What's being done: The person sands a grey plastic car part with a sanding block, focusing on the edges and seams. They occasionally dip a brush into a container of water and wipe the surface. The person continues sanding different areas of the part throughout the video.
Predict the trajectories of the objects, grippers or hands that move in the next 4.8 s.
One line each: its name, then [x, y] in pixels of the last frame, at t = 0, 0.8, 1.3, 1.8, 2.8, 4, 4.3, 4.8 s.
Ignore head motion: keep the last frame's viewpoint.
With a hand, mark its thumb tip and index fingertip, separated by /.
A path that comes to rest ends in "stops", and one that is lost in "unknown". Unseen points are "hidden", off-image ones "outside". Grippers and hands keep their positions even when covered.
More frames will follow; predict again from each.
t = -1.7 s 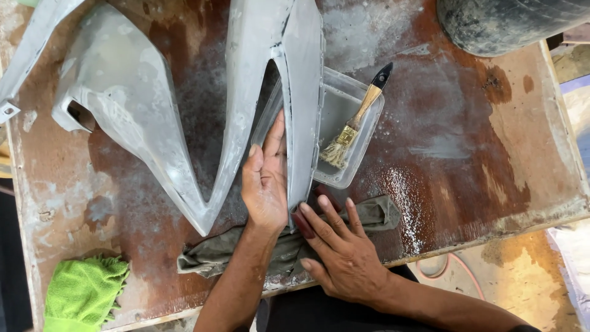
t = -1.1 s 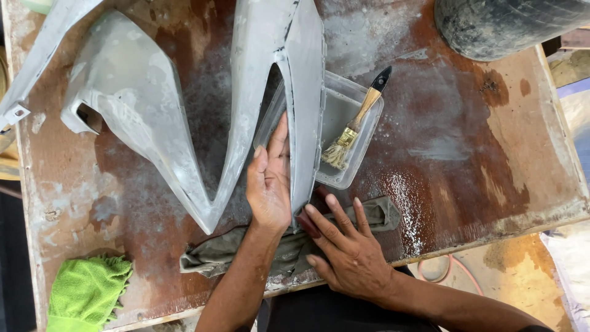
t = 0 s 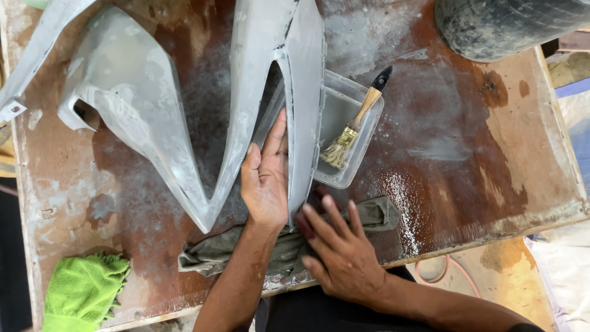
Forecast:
maroon sandpaper block: [304, 225] [297, 230] [296, 223] [301, 227] [322, 214] [297, 216] [308, 195] [323, 185]
left hand: [253, 150]/[290, 113] [253, 145]/[286, 108] [255, 145]/[289, 107] [255, 147]/[290, 109] [256, 148]/[294, 111] [270, 154]/[286, 113] [263, 156]/[286, 114] [258, 155]/[289, 116]
right hand: [305, 261]/[302, 216] [315, 233]/[306, 230] [312, 226]/[304, 222] [315, 227]/[305, 225] [327, 230]/[319, 216] [287, 262]/[294, 209] [297, 244]/[306, 189] [307, 227]/[323, 178]

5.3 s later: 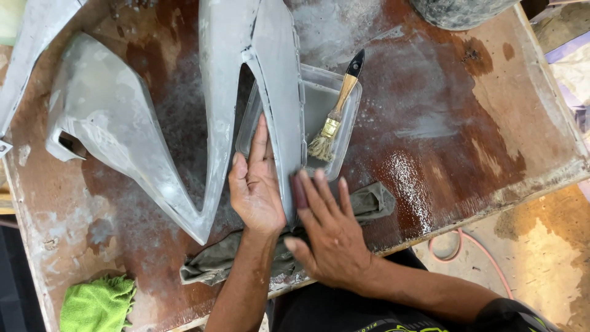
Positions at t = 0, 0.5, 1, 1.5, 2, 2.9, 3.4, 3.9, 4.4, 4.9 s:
maroon sandpaper block: [299, 192] [295, 195] [293, 190] [294, 184] [298, 162] [285, 167] [292, 155] [295, 173] [293, 188] [295, 189]
right hand: [293, 239]/[296, 185] [289, 246]/[292, 190] [291, 240]/[293, 181] [289, 231]/[292, 180] [292, 210]/[299, 174] [287, 213]/[282, 166] [289, 202]/[290, 152] [292, 221]/[292, 169] [292, 234]/[291, 183] [287, 239]/[292, 187]

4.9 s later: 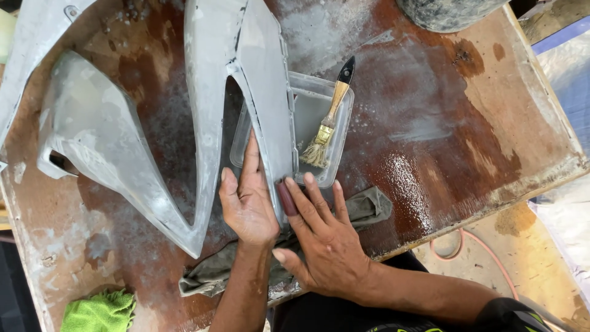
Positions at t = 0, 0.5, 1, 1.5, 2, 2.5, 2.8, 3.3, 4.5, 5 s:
maroon sandpaper block: [286, 198] [289, 192] [288, 200] [288, 199] [323, 150] [286, 221] [286, 203] [283, 202] [282, 175] [277, 174]
right hand: [279, 250]/[284, 196] [280, 246]/[287, 185] [279, 252]/[285, 199] [282, 249]/[286, 194] [318, 194]/[318, 150] [288, 263]/[284, 216] [289, 254]/[284, 200] [285, 247]/[279, 199] [286, 218]/[279, 173] [283, 218]/[274, 170]

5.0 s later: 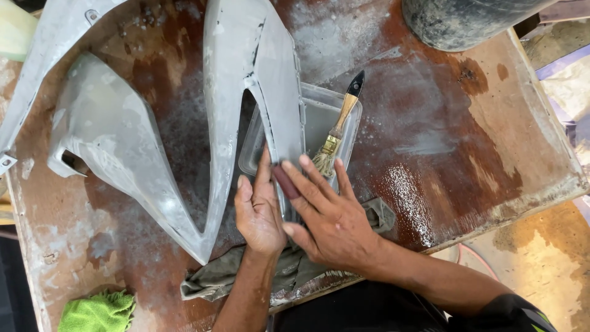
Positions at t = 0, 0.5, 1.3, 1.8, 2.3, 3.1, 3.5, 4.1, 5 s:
maroon sandpaper block: [285, 182] [288, 197] [295, 163] [297, 164] [300, 170] [297, 187] [301, 163] [302, 158] [294, 165]
right hand: [289, 225]/[282, 178] [290, 244]/[284, 198] [291, 207]/[296, 181] [290, 207]/[299, 185] [292, 215]/[299, 181] [294, 239]/[293, 184] [296, 205]/[298, 167] [296, 200]/[300, 159] [294, 210]/[292, 161]

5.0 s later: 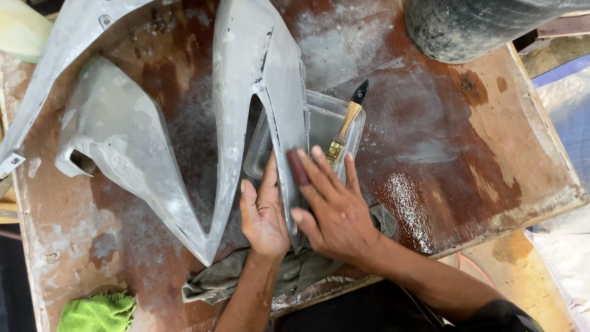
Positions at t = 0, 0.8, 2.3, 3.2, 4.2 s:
maroon sandpaper block: [298, 168] [297, 163] [299, 148] [304, 152] [303, 157]
right hand: [297, 211]/[295, 163] [296, 208]/[292, 161] [298, 188]/[297, 146] [301, 190]/[302, 152] [300, 196]/[302, 159]

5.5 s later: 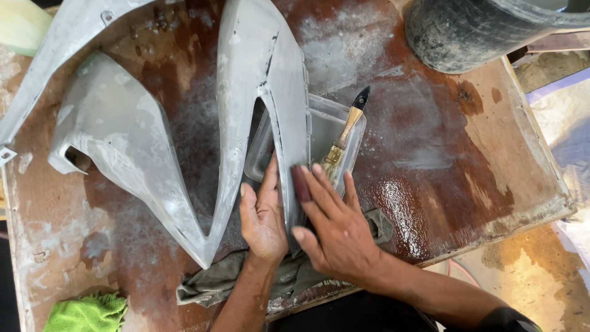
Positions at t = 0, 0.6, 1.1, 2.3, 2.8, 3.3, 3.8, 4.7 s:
maroon sandpaper block: [301, 184] [323, 144] [328, 146] [314, 155] stops
wooden paintbrush with black tip: [342, 138] [342, 138] [342, 138] [352, 132] [369, 121] [336, 62] [346, 160] [342, 194]
left hand: [245, 190]/[284, 148] [265, 188]/[281, 145] [322, 201]/[301, 159] [300, 183]/[289, 142] [283, 180]/[275, 142] [283, 179]/[271, 143] [276, 179]/[272, 140] [271, 178]/[270, 140]
right hand: [299, 230]/[296, 185] [321, 167]/[317, 154] [328, 165]/[334, 158] [345, 126]/[352, 121] [380, 109]/[370, 114] [349, 66]/[342, 59] [355, 162]/[344, 157] [353, 204]/[344, 197]

